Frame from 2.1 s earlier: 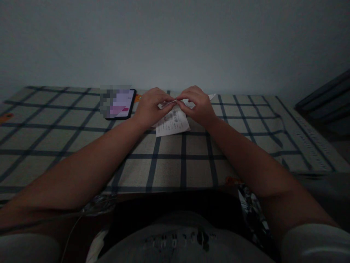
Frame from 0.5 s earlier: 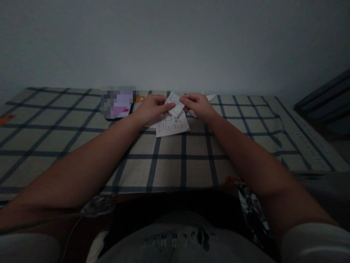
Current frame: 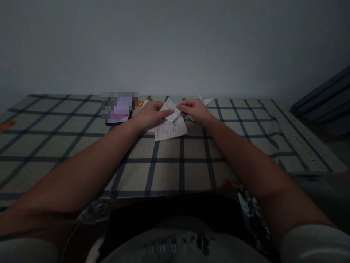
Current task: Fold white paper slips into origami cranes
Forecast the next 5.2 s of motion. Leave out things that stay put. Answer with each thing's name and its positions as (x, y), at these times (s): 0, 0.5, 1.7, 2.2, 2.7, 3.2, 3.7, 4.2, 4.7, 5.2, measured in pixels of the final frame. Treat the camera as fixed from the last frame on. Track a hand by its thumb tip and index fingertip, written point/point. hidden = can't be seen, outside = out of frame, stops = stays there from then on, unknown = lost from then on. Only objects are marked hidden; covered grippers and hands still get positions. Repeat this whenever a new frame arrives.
partly folded white paper slip: (171, 111) (171, 112) (172, 118) (172, 118) (172, 114) (173, 109) (173, 109) (171, 109) (171, 106) (171, 109)
left hand: (175, 112)/(173, 112) (174, 109)/(173, 111) (173, 110)/(170, 112) (174, 109)/(171, 111) (174, 107)/(172, 112) (172, 108)/(171, 113) (171, 107)/(171, 111) (173, 116)/(172, 116) (174, 117)/(172, 116) (170, 106)/(170, 107)
right hand: (175, 107)/(178, 109) (175, 110)/(177, 111) (172, 112)/(175, 113) (173, 111)/(175, 113) (175, 109)/(176, 110) (178, 106)/(178, 107) (179, 107)/(179, 106) (176, 109)/(176, 109) (176, 107)/(178, 109) (176, 112)/(174, 103)

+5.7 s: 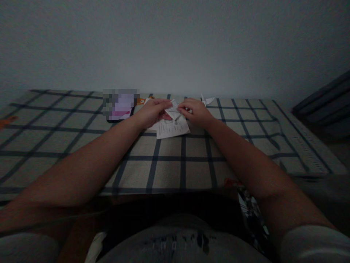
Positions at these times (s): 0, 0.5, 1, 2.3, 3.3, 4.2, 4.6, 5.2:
left hand: (173, 105)/(174, 106) (176, 112)/(176, 109) (177, 110)/(178, 110) (176, 112)/(174, 114) (173, 108)/(172, 106) (172, 112)/(172, 110) (175, 111)/(174, 110) (178, 110)/(177, 110)
right hand: (178, 110)/(177, 112) (179, 108)/(179, 109) (179, 110)/(172, 107) (179, 110)/(173, 107) (177, 110)/(171, 106) (179, 112)/(176, 111) (174, 111)/(170, 93) (175, 105)/(172, 97)

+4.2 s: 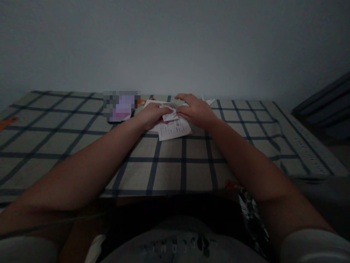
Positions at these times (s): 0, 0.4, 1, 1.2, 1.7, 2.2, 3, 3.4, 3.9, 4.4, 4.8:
left hand: (173, 113)/(173, 111) (175, 112)/(174, 111) (178, 111)/(178, 111) (177, 109)/(177, 110) (178, 110)/(176, 113) (179, 113)/(179, 114) (177, 111)/(177, 113) (177, 114)/(178, 116) (178, 116)/(180, 115) (178, 114)/(179, 114) (178, 112)/(179, 111)
right hand: (179, 114)/(177, 113) (174, 112)/(171, 94) (176, 107)/(173, 98) (175, 109)/(172, 104) (174, 110)/(170, 106) (176, 111)/(171, 106) (176, 113)/(170, 104) (176, 113)/(169, 105) (177, 111)/(170, 104) (178, 112)/(170, 103) (177, 110)/(173, 99)

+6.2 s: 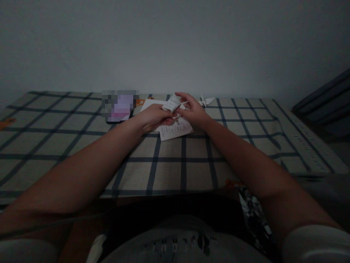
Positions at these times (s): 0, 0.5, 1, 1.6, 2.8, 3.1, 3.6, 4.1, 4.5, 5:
partly folded white paper slip: (174, 106) (175, 107) (175, 111) (174, 113) (173, 115) (173, 115) (173, 113) (173, 110) stops
left hand: (175, 117)/(177, 113) (176, 105)/(175, 104) (177, 105)/(175, 104) (176, 107)/(173, 105) (176, 105)/(174, 107) (174, 104)/(172, 107) (174, 101)/(173, 102) (174, 102)/(172, 106) (175, 106)/(175, 103) (176, 109)/(176, 106)
right hand: (174, 110)/(173, 95) (177, 104)/(178, 104) (174, 110)/(179, 112) (174, 107)/(175, 110) (174, 108)/(176, 110) (174, 108)/(175, 111) (174, 109)/(177, 111) (175, 106)/(177, 106) stops

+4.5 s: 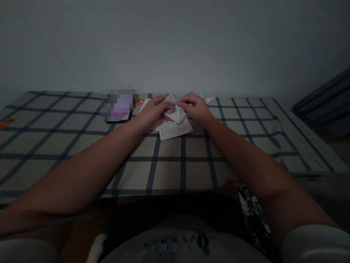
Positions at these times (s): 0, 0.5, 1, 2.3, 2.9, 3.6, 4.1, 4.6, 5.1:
right hand: (175, 103)/(178, 105) (175, 105)/(176, 106) (174, 107)/(176, 108) stops

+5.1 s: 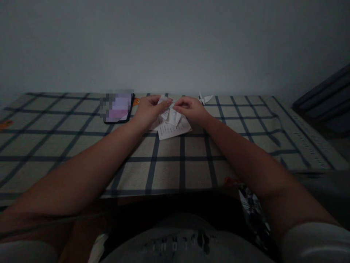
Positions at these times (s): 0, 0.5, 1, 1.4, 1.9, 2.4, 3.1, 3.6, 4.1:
partly folded white paper slip: (170, 112) (169, 112) (171, 112) (172, 109) (175, 108) (174, 109) (177, 104) (175, 106) (174, 109)
left hand: (173, 100)/(169, 105) (168, 94)/(164, 98) (175, 106)/(170, 108) (175, 105)/(172, 100) (173, 111)/(175, 103) (174, 105)/(173, 104) (172, 101)/(172, 104) (174, 103)/(171, 105) (174, 106)/(166, 107)
right hand: (172, 108)/(175, 108) (172, 110)/(174, 110) (173, 108)/(174, 109) (173, 106)/(177, 105) (174, 102)/(181, 103) (172, 104)/(176, 105) (174, 99)/(178, 102) (173, 102)/(179, 105) (173, 105)/(176, 106)

